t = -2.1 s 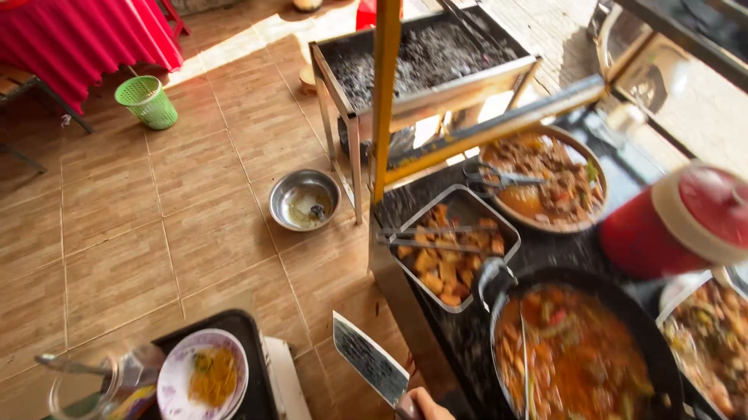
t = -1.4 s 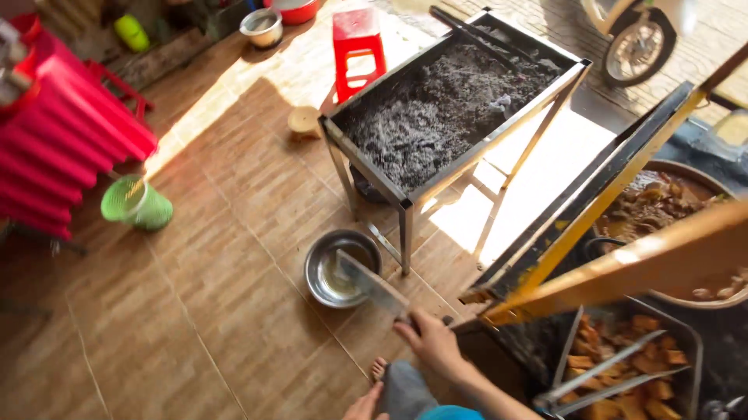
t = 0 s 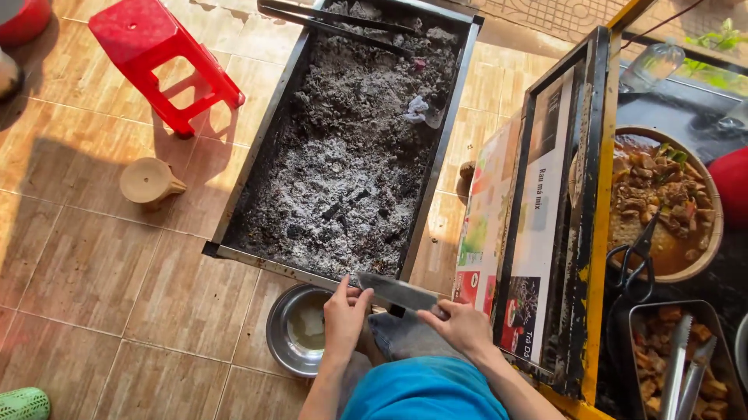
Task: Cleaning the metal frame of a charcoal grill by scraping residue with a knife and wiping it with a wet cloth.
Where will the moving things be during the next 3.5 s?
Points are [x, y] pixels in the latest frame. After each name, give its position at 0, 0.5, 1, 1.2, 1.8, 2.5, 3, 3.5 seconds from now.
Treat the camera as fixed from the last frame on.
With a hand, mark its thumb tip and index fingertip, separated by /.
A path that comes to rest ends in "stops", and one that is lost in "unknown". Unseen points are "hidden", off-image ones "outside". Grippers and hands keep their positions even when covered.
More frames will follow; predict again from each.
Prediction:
dark steel cleaver knife: [401, 294] [397, 284] [395, 291] [393, 296] [390, 291] [393, 287] [413, 229] [437, 186]
left hand: [370, 290]/[348, 272] [354, 317]/[351, 316] [375, 290]/[363, 279] [372, 296]/[361, 283] [373, 293]/[355, 280] [375, 292]/[359, 281] [394, 232]/[378, 222] [333, 328]/[336, 321]
right hand: [418, 314]/[442, 325] [412, 303]/[438, 316] [412, 312]/[435, 321] [410, 318]/[435, 326] [410, 311]/[437, 320] [410, 308]/[438, 312] [427, 249]/[447, 264] [450, 207]/[465, 220]

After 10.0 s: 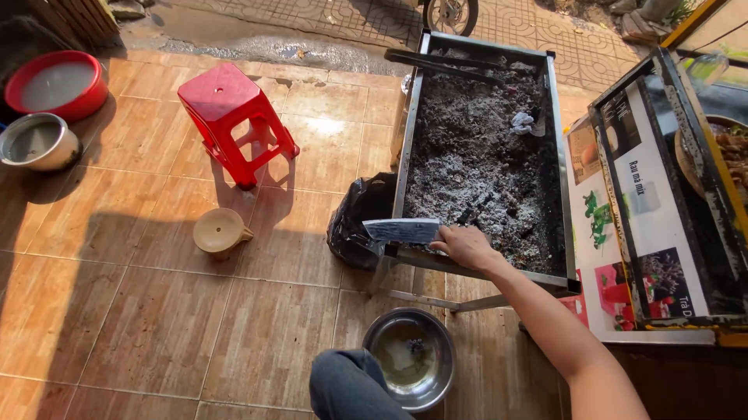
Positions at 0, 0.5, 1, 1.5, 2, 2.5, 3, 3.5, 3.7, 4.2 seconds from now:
dark steel cleaver knife: [406, 231] [394, 242] [391, 258] [392, 264] [395, 229] [400, 204] [406, 189] [407, 182] [407, 171] [415, 119]
right hand: [431, 247]/[446, 244] [415, 260]/[437, 261] [414, 274]/[435, 277] [414, 282]/[435, 287] [415, 237]/[435, 247] [418, 211]/[438, 226] [421, 193]/[439, 209] [420, 192]/[438, 208] [421, 181]/[438, 197] [423, 123]/[439, 143]

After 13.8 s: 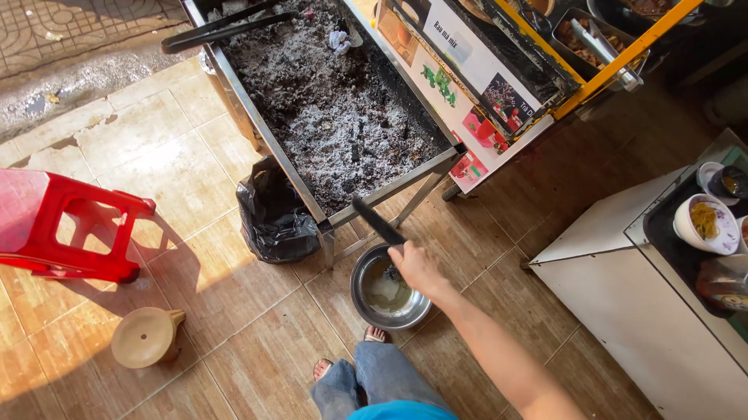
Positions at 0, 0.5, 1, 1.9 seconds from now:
dark steel cleaver knife: [379, 224] [440, 179] [459, 166] [391, 245]
right hand: [391, 248]/[408, 257] [443, 204]/[456, 213] [472, 186]/[480, 199] [403, 264]/[406, 271]

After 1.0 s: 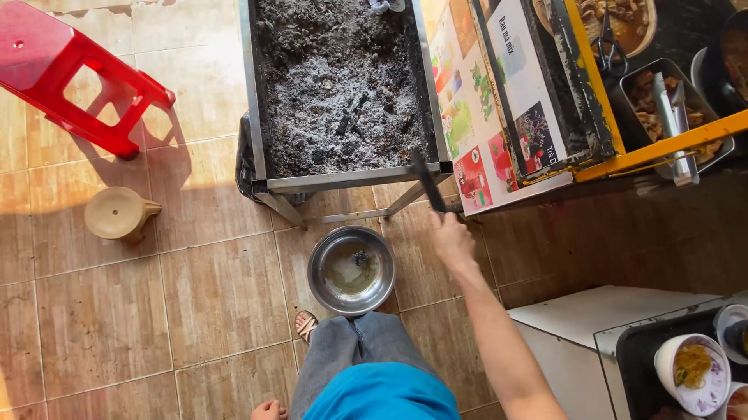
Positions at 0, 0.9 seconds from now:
dark steel cleaver knife: [429, 184] [328, 234]
left hand: [279, 397]/[283, 400] [270, 334]/[273, 330]
right hand: [431, 211]/[437, 229] [328, 257]/[333, 265]

